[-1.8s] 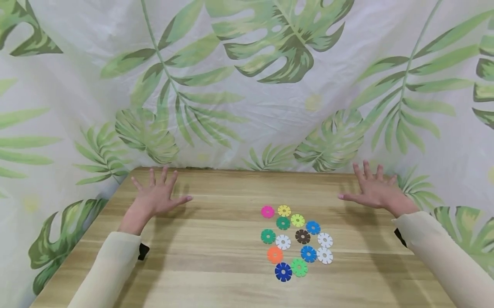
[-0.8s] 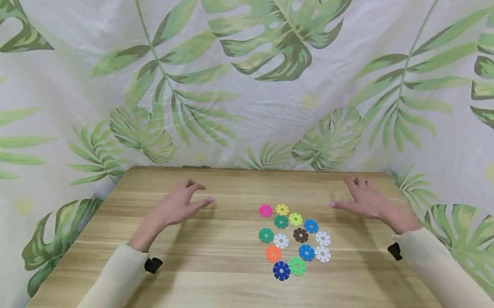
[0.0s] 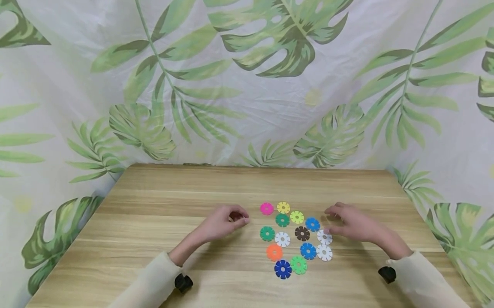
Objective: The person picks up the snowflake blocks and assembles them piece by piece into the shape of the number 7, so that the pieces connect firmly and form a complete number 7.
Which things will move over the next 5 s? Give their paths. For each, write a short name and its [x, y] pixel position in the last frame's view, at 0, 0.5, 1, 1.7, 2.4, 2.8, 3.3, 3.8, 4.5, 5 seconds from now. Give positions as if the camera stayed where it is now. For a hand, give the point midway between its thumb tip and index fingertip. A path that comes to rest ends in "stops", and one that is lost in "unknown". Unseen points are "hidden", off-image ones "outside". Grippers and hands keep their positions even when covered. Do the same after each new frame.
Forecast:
white snowflake block: [325, 237] [325, 237] [324, 237] [324, 236] [322, 234] [316, 234] [302, 225] [290, 222] [285, 222] [284, 222]
left hand: [240, 219] [254, 228] [258, 232] [258, 234] [255, 232] [253, 229] [254, 225] stops
right hand: [314, 222] [311, 231] [311, 237] [310, 236] [309, 234] [305, 231] [293, 223] [284, 222] [278, 223] [277, 223]

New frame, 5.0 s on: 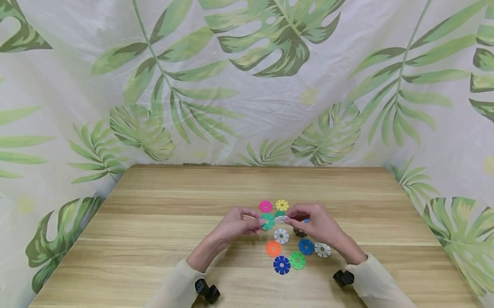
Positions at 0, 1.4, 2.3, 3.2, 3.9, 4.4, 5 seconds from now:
right hand: [275, 220] [272, 223] [272, 222] [271, 223] [272, 221] [298, 228] [308, 245]

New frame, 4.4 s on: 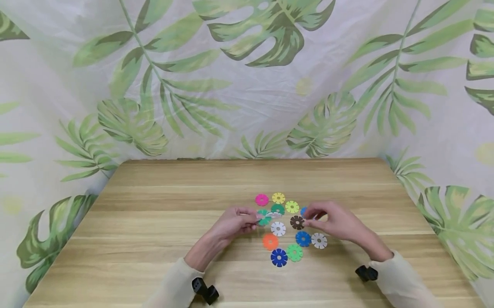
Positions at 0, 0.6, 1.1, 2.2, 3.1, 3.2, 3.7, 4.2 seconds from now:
white snowflake block: [319, 240] [318, 241] [318, 240] [321, 242] [300, 224] [299, 222] [292, 217] [286, 212]
right hand: [294, 221] [304, 238] [306, 239] [308, 238] [295, 221] [293, 219] [286, 213] [281, 210]

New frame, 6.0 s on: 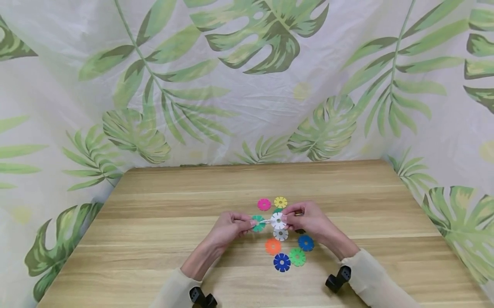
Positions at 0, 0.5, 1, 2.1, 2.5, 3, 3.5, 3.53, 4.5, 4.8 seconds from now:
right hand: [272, 217] [271, 216] [273, 215] [288, 208] [296, 211] [295, 213] [298, 212] [298, 212] [300, 212] [302, 212]

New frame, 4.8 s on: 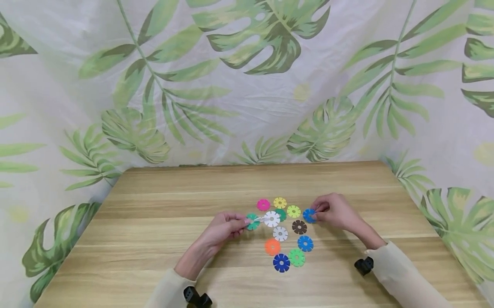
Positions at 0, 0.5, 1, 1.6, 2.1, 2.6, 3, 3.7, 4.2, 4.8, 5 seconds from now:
light blue snowflake block: [310, 216] [300, 209] [294, 212] [288, 214] [287, 215] [285, 215] stops
right hand: [302, 213] [294, 208] [289, 212] [283, 213] [280, 215] stops

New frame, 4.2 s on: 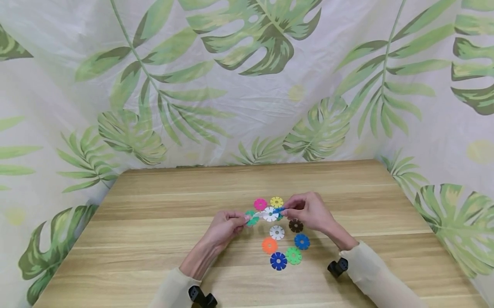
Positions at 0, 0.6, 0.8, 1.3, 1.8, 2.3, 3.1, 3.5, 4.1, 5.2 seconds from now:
teal green snowflake block: [252, 218] [252, 217] [252, 216] [248, 219] [245, 220] stops
white snowflake block: [259, 214] [260, 213] [261, 213] [256, 216] [252, 217] stops
white snowflake block: [270, 214] [271, 213] [271, 214] [267, 216] [264, 216] stops
brown snowflake block: [296, 225] [296, 225] [296, 225] [296, 225] [296, 225] [295, 225] [294, 226] [293, 226] [289, 225] [288, 214]
right hand: [273, 212] [274, 210] [274, 211] [282, 215] [285, 221] [285, 224] [285, 227] [285, 226] [284, 221] [283, 212]

